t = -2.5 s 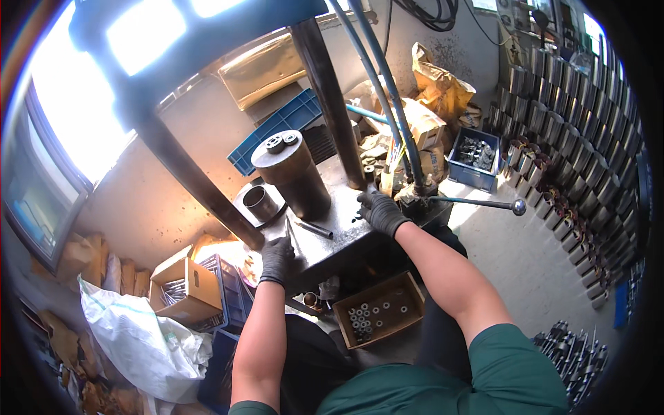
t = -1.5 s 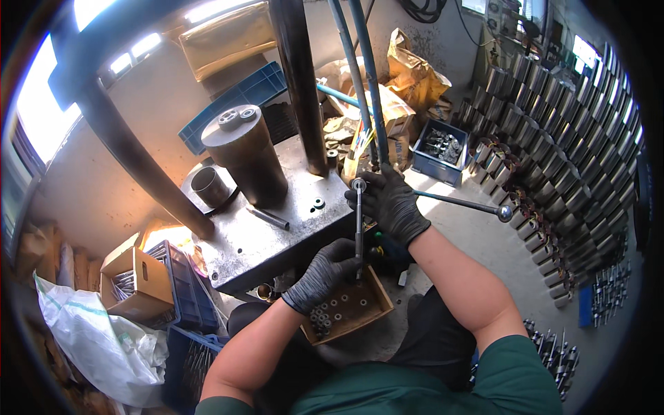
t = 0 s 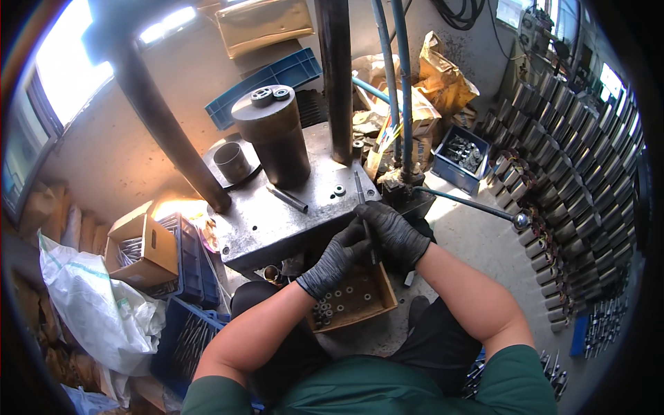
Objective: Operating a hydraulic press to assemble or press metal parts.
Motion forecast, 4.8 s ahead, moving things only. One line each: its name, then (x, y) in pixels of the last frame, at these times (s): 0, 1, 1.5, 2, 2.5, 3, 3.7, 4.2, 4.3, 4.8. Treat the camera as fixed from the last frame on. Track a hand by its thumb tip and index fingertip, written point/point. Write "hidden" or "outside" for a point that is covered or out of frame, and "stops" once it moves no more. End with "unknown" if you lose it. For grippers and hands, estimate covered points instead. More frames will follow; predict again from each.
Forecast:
steel shaft: (366, 218) (311, 226) (243, 107) (244, 86) (251, 81) (258, 75) (258, 74) (258, 82) stops
dark metal sleeve tube: (288, 198) (274, 189) (202, 96) (221, 41) (241, 34) (248, 36) (249, 43) (249, 50) stops
small metal ring: hidden (304, 220) (246, 100) (244, 70) (250, 69) (251, 64) (251, 63) hidden hidden hidden
blue lever with ball knob: (472, 205) (472, 205) (472, 205) (472, 205) (472, 205) (455, 203) (458, 228) (459, 223) stops
left hand: (373, 243)/(376, 229) (323, 231)/(322, 230) (247, 113)/(245, 109) (249, 79)/(249, 77) (260, 77)/(259, 78) (265, 71)/(263, 74) (266, 71)/(264, 72) (249, 62)/(260, 69) (246, 62)/(257, 69) (240, 63)/(256, 70)
right hand: (360, 210)/(356, 221) (366, 244)/(369, 235) (362, 257)/(361, 247) (360, 271)/(360, 260) (375, 279)/(373, 262) (489, 240)/(480, 219) (470, 288)/(484, 282) (477, 278)/(485, 272) (479, 269)/(484, 263) (481, 270)/(482, 263)

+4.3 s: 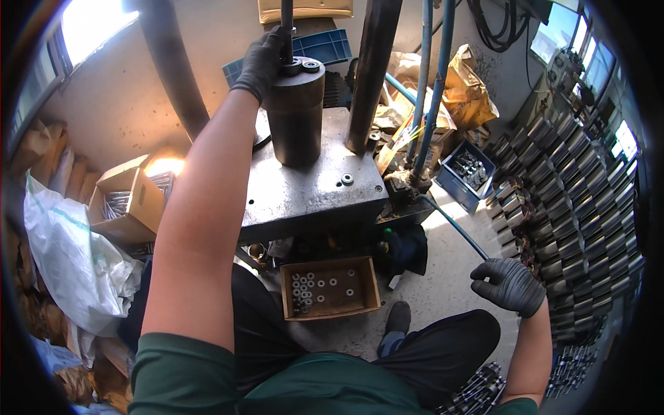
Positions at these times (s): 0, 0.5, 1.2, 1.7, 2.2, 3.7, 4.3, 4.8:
blue lever with ball knob: (463, 233) (462, 235) (463, 232) (463, 234) (462, 231) (466, 164) (466, 215) (476, 219)
left hand: (280, 27)/(289, 37) (273, 27)/(287, 38) (285, 33)/(292, 42) (286, 35)/(292, 42) (286, 38)/(290, 45) (338, 151)/(336, 131) (359, 211)/(356, 200) (339, 174)/(341, 156)
right hand: (474, 288)/(479, 283) (475, 290)/(477, 283) (480, 283)/(477, 277) (481, 281)/(476, 273) (485, 273)/(478, 261) (486, 96)/(501, 103) (496, 226)/(502, 214) (338, 189)/(340, 177)

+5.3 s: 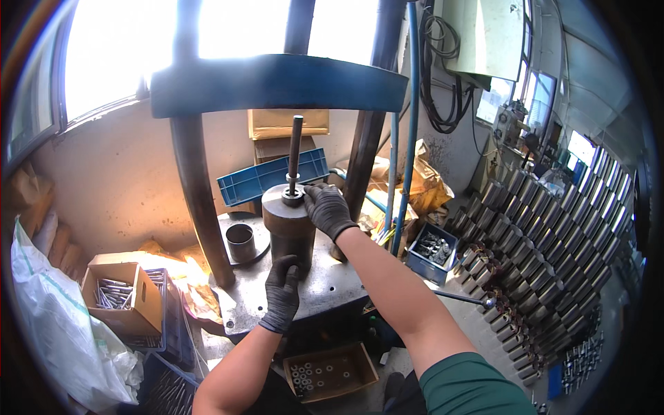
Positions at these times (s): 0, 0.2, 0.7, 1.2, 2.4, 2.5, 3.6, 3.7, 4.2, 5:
steel shaft: (293, 187) (293, 187) hidden hidden (523, 120) (393, 210) (332, 277) (334, 276) (341, 260) (349, 283)
dark metal sleeve tube: (296, 145) (296, 145) (274, 184) (259, 264) hidden hidden (263, 236) (262, 233) (272, 233) (282, 238)
thick round metal rotor: (293, 197) (293, 197) hidden hidden (459, 112) (361, 216) (324, 290) (326, 289) (333, 277) (340, 295)
left hand: (295, 268)/(295, 259) (280, 216)/(278, 204) (282, 185)/(285, 181) (275, 278)/(277, 272) (232, 238)/(237, 234) (230, 240)/(236, 235) (277, 255)/(265, 234) (278, 255)/(269, 240) (285, 250)/(281, 250) (304, 251)/(301, 249)
right hand: (307, 196)/(308, 190) (301, 197)/(303, 192) (296, 197)/(295, 194) (311, 230)/(310, 217) (443, 132)/(429, 116) (390, 212)/(395, 206) (333, 267)/(331, 266) (334, 267)/(333, 266) (343, 247)/(343, 246) (350, 270)/(348, 268)

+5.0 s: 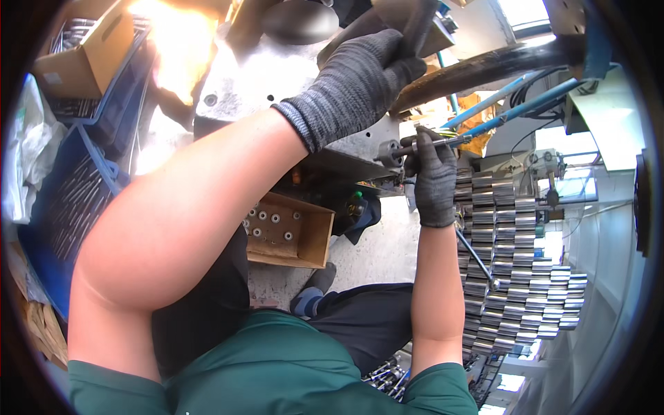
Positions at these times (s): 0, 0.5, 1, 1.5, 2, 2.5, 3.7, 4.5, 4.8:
steel shaft: (417, 148) (397, 183) (395, 199) (363, 201) (387, 188) (436, 230) outside outside outside
dark metal sleeve tube: (417, 29) (431, 108) (434, 136) (364, 149) (371, 138) (416, 167) outside outside outside
thick round metal rotor: (390, 154) (380, 178) (371, 200) (362, 220) (393, 202) (442, 243) outside outside outside
small metal ring: hidden hidden hidden (364, 186) (383, 174) (432, 218) hidden hidden hidden
left hand: (422, 68)/(407, 63) (449, 127)/(433, 128) (447, 159)/(427, 153) (373, 148)/(372, 167) (376, 128)/(379, 153) (447, 205)/(427, 190) outside outside outside
right hand: (421, 135)/(413, 130) (377, 197)/(374, 177) (385, 212)/(379, 197) (419, 224)/(413, 185) (472, 205)/(441, 178) (471, 216)/(452, 188) (333, 225)/(328, 207) (336, 245)/(334, 226) (433, 254)/(441, 240)

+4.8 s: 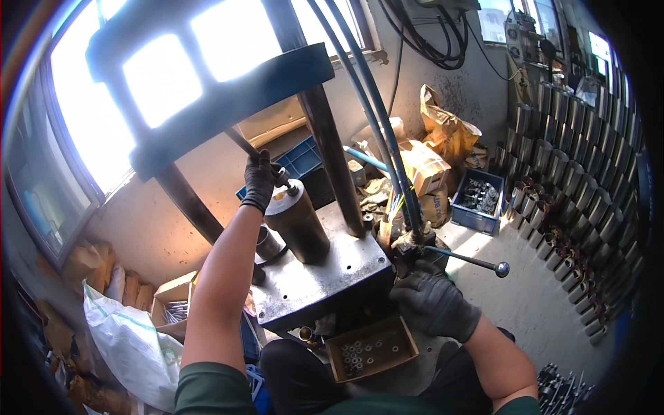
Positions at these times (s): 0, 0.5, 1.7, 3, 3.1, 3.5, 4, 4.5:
steel shaft: (278, 176) (282, 173) (293, 178) stops
dark metal sleeve tube: (246, 146) (252, 144) (271, 126) stops
thick round metal rotor: (282, 177) (286, 176) (293, 169) stops
blue lever with ball knob: (465, 258) (453, 232) (451, 257) (444, 221) (445, 224) (452, 227) (458, 268) (461, 278)
left hand: (265, 149)/(267, 155) (269, 148)/(271, 153) (285, 141)/(286, 146) stops
right hand: (406, 308)/(400, 296) (462, 191)/(460, 175) (472, 276)/(464, 257) (448, 161)/(449, 135) (449, 163)/(451, 137) (461, 181)/(461, 157) (478, 301)/(469, 289) (481, 322)/(480, 317)

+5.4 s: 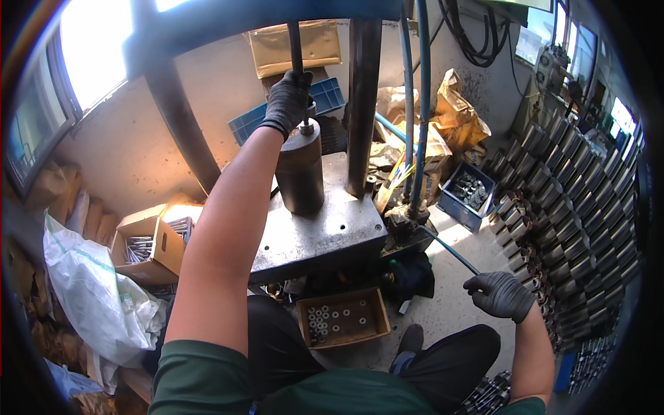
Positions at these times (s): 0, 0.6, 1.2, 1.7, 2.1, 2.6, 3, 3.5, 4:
steel shaft: (306, 117) (305, 117) (306, 118) (305, 119) (305, 119) (306, 119) (304, 118) (305, 179) (306, 233)
dark metal sleeve tube: (296, 53) (296, 56) (298, 54) (296, 56) (297, 57) (296, 58) (294, 59) (247, 176) (279, 218)
thick round metal rotor: (309, 109) (308, 110) (309, 110) (309, 110) (310, 111) (309, 112) (307, 112) (313, 176) (313, 239)
blue lever with ball knob: (458, 256) (463, 216) (454, 263) (457, 259) (457, 257) (457, 254) (463, 204) (465, 214) (466, 245)
left hand: (310, 74)/(305, 82) (310, 75)/(304, 84) (311, 78)/(305, 84) (310, 78)/(304, 84) (311, 79)/(305, 86) (311, 78)/(307, 87) (307, 84)/(304, 88) (297, 172)/(303, 163) (290, 213)/(302, 218)
right hand: (477, 297)/(469, 289) (493, 171)/(493, 158) (470, 313)/(467, 306) (473, 301)/(469, 296) (472, 301)/(468, 295) (476, 283)/(473, 275) (487, 149)/(489, 145) (495, 175)/(496, 164) (416, 299)/(416, 287)

